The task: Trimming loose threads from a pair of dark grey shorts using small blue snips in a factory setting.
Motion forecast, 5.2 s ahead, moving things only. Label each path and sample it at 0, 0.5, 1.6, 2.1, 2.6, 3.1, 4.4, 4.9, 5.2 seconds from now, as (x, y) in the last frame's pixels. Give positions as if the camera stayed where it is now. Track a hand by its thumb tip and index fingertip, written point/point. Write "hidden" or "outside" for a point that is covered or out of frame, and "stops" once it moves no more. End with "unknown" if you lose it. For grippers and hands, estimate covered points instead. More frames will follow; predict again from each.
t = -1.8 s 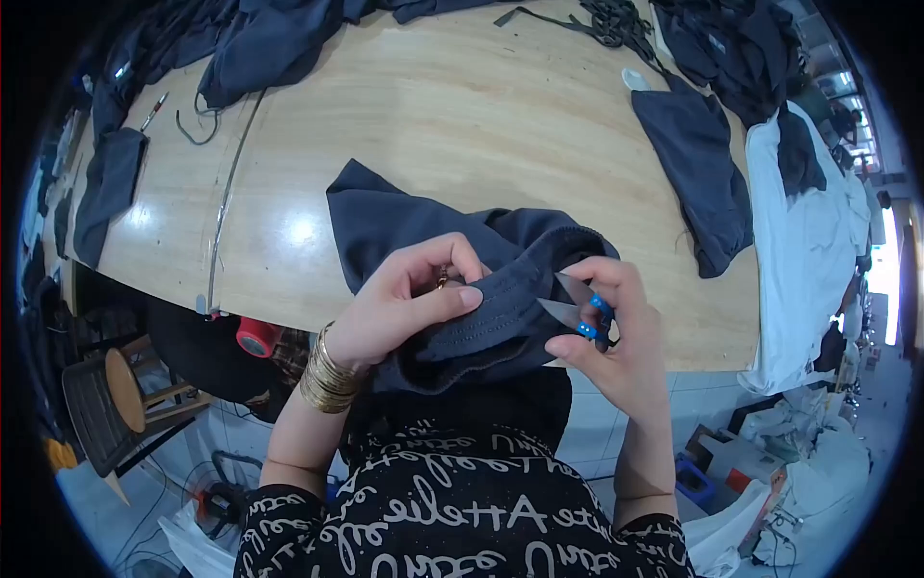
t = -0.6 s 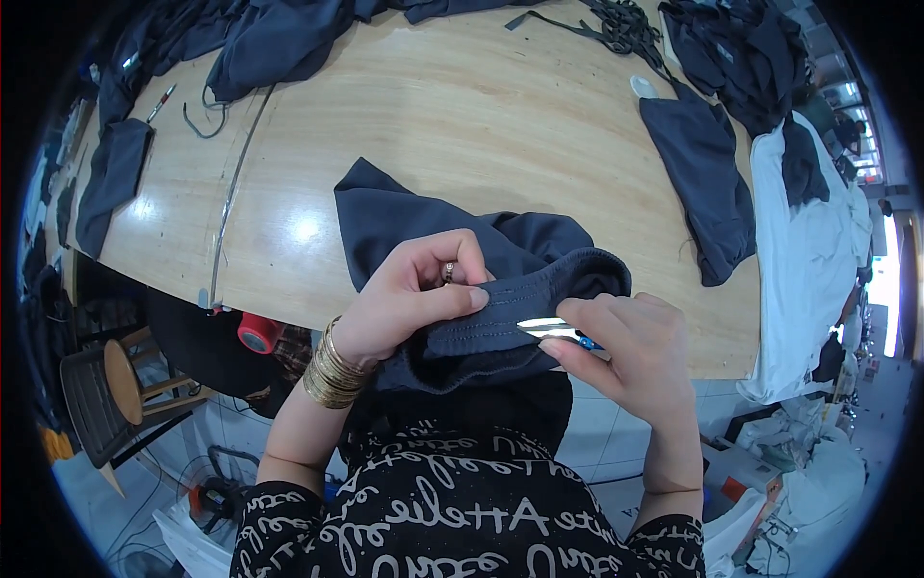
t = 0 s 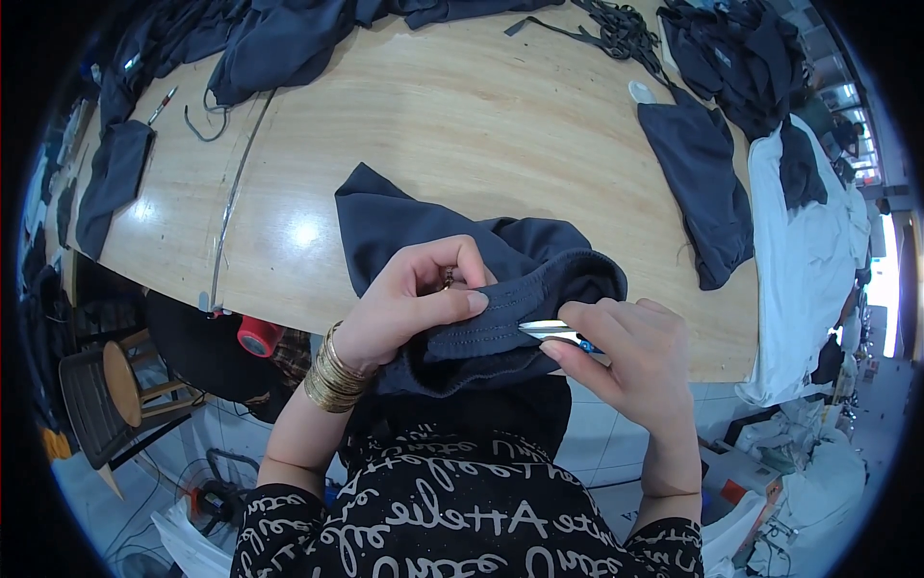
small blue thread snips: (566, 334) (564, 337) (557, 341) (600, 308) (602, 312) (573, 338) (571, 341) (576, 346) (624, 314)
left hand: (489, 301)/(476, 290) (500, 323)/(476, 299) (504, 321)/(485, 301) (495, 299)/(489, 305) (491, 295)/(503, 304) (490, 296)/(497, 301) unknown
right hand: (546, 347)/(570, 324) (549, 355)/(567, 325) (543, 356)/(563, 330) (574, 319)/(593, 296) (554, 323)/(565, 272) (548, 350)/(559, 343) (546, 351)/(557, 347) (530, 317)/(542, 303) (581, 303)/(587, 294)

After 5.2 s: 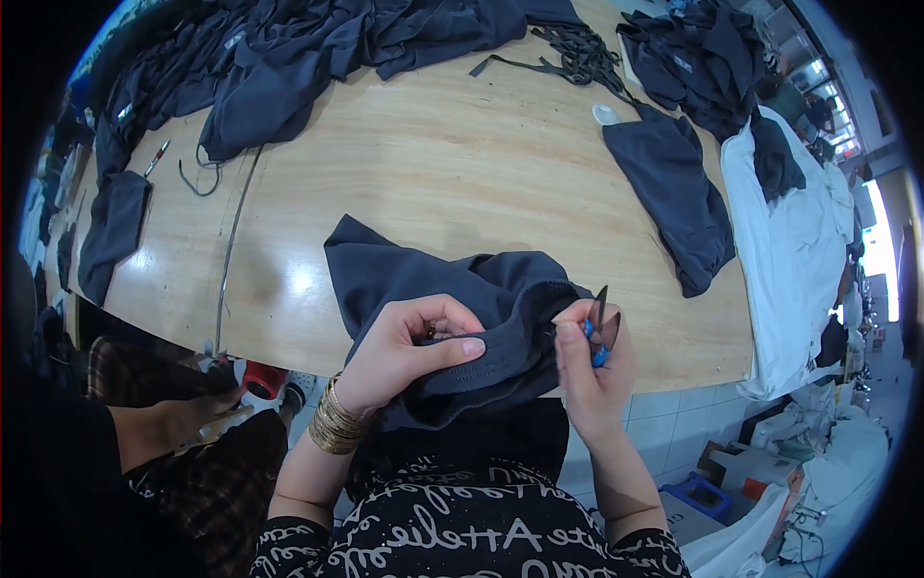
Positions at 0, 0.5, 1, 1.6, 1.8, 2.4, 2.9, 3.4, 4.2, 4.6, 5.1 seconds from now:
small blue thread snips: (596, 331) (555, 360) (553, 346) (551, 345) (551, 346) (553, 354) (545, 352) (547, 323) (549, 403) (582, 371) (545, 334)
dark grey shorts: (462, 301) (463, 305) (467, 307) (464, 306) (463, 307) (462, 304) (463, 304) (456, 325) (438, 304) (433, 312) (432, 284)
right hand: (555, 326)/(559, 316) (530, 384)/(551, 345) (541, 363)/(560, 332) (540, 362)/(558, 331) (539, 362)/(556, 331) (534, 369)/(552, 344) (531, 363)/(549, 342) (524, 337)/(525, 315) (512, 377)/(513, 364) (528, 348)/(534, 335) (492, 326)/(497, 305)

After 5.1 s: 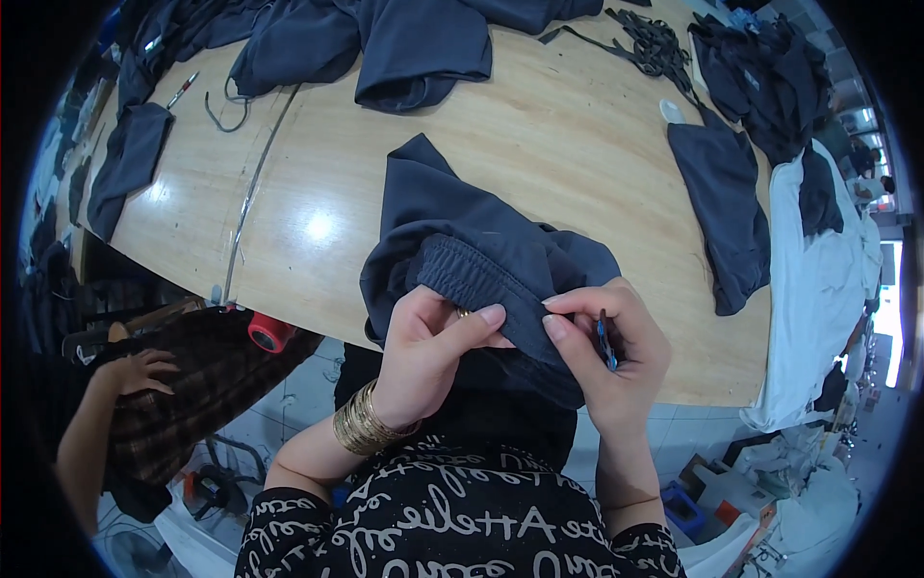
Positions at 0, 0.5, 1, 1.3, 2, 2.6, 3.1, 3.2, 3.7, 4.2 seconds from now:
small blue thread snips: (605, 341) (559, 348) (622, 363) (625, 356) (659, 333) (776, 273) (827, 327) (834, 335) (808, 356) (900, 332)
dark grey shorts: (488, 263) (491, 259) (506, 272) (503, 269) (496, 272) (604, 294) (666, 324) (674, 333) (658, 357) (696, 311)
left hand: (490, 315)/(498, 278) (511, 338)/(509, 297) (524, 334)/(516, 310) (525, 332)/(521, 307) (451, 322)/(426, 250) (538, 195)/(548, 149) (610, 166)/(605, 173) (614, 163)/(610, 175) (619, 185)/(601, 196) (477, 157)/(572, 105)
right hand: (548, 322)/(560, 301) (558, 327)/(555, 308) (590, 343)/(597, 338) (567, 345)/(592, 294) (638, 331)/(644, 288) (735, 244)/(730, 252) (805, 298)/(793, 307) (808, 309)/(796, 318) (788, 329)/(780, 314) (873, 299)/(868, 300)

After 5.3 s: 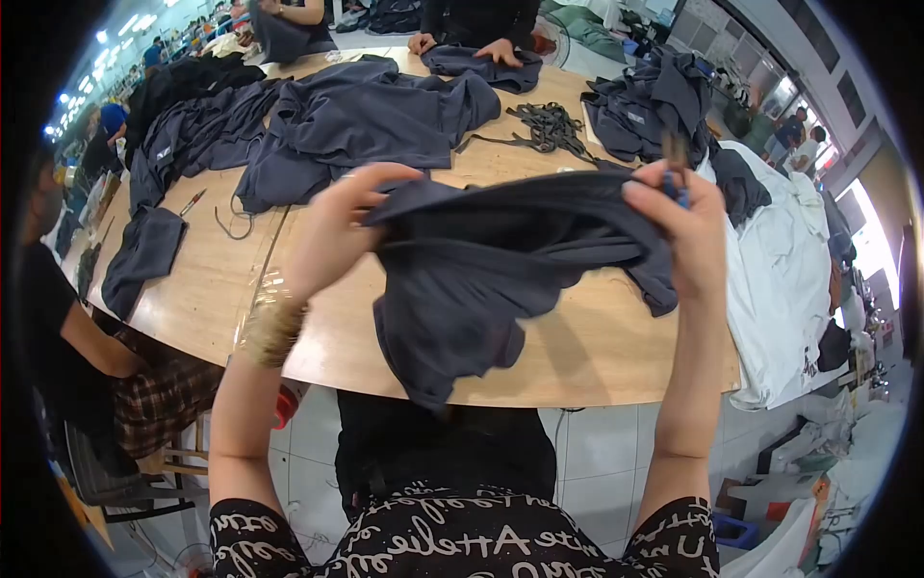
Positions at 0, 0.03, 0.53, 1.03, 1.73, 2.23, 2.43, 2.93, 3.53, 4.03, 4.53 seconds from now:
small blue thread snips: (676, 176) (692, 181) (716, 191) (638, 201) (567, 213) (520, 204) (547, 283) (528, 326) (531, 268) (518, 294) (530, 206)
dark grey shorts: (498, 267) (501, 264) (511, 275) (561, 182) (453, 284) (452, 294) (457, 285) (457, 309) (459, 301) (461, 294) (477, 319)
left hand: (387, 218)/(416, 185) (369, 219)/(395, 182) (367, 231)/(389, 236) (387, 180)/(422, 151) (400, 210)/(404, 197) (388, 203)/(393, 196) (369, 292)/(384, 275) (379, 311)/(380, 287) (396, 265)/(405, 277) (383, 295)/(380, 292) (457, 230)/(461, 219)
right hand: (618, 195)/(623, 190) (645, 186)/(648, 182) (671, 192)/(675, 188) (737, 174)/(735, 149) (545, 212)/(545, 206) (501, 212)/(505, 206) (528, 283)/(526, 268) (503, 329)/(503, 307) (509, 261)/(506, 271) (497, 281)/(503, 286) (522, 216)/(531, 210)

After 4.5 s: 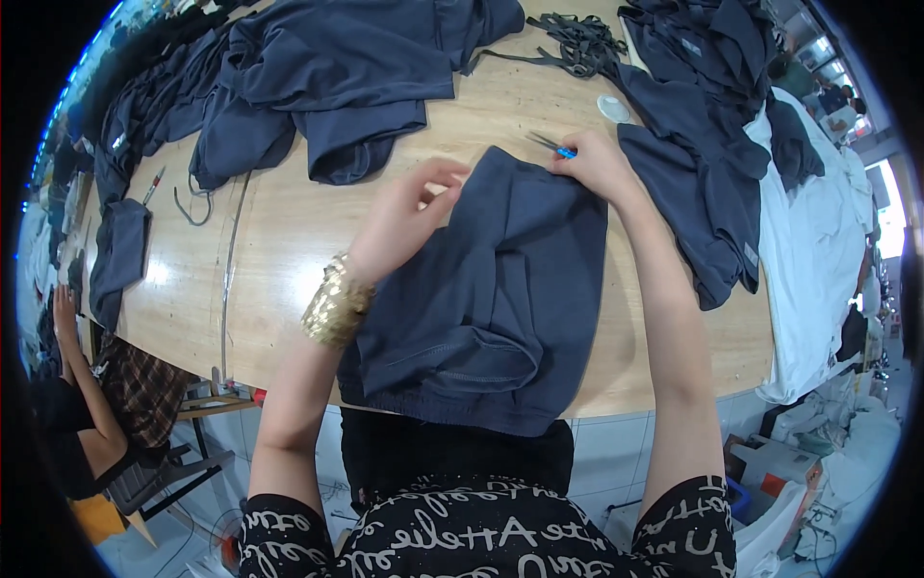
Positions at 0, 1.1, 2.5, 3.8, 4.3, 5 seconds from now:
small blue thread snips: (559, 149) (516, 382) (599, 329) (570, 376) (624, 381) (578, 417)
dark grey shorts: (491, 296) (465, 326) (463, 326) (471, 321) (483, 333) (471, 326)
left hand: (461, 197)/(465, 178) (412, 289)/(402, 223) (450, 334)/(454, 344) (527, 341)/(528, 343) (483, 307)/(479, 264) (392, 383)/(415, 364)
right hand: (549, 164)/(561, 153) (498, 385)/(515, 346) (575, 317)/(564, 322) (558, 367)/(551, 339) (593, 355)/(598, 350) (567, 419)/(560, 397)

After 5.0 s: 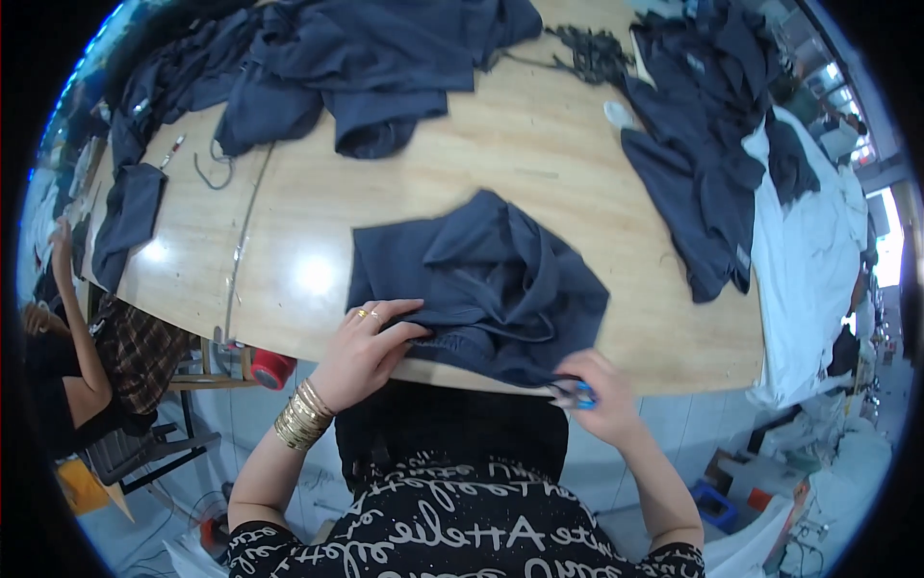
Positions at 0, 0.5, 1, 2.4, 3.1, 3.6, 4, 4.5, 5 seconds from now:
small blue thread snips: (575, 394) (575, 330) (572, 275) (553, 280) (613, 315) (660, 232) (723, 214) (719, 206) (711, 186)
dark grey shorts: (479, 296) (799, 157) (689, 153) stops
dark grey shorts: (390, 43) (390, 43) (390, 43) (373, 39) (480, 199) (493, 181) (504, 215) (495, 227) (488, 217)
left hand: (399, 348)/(423, 330) (394, 345)/(415, 329) outside (303, 61)/(298, 58) (399, 267)/(420, 260) (378, 198)/(398, 188) (310, 183)/(340, 185) (291, 194)/(321, 195) (299, 186)/(325, 187)

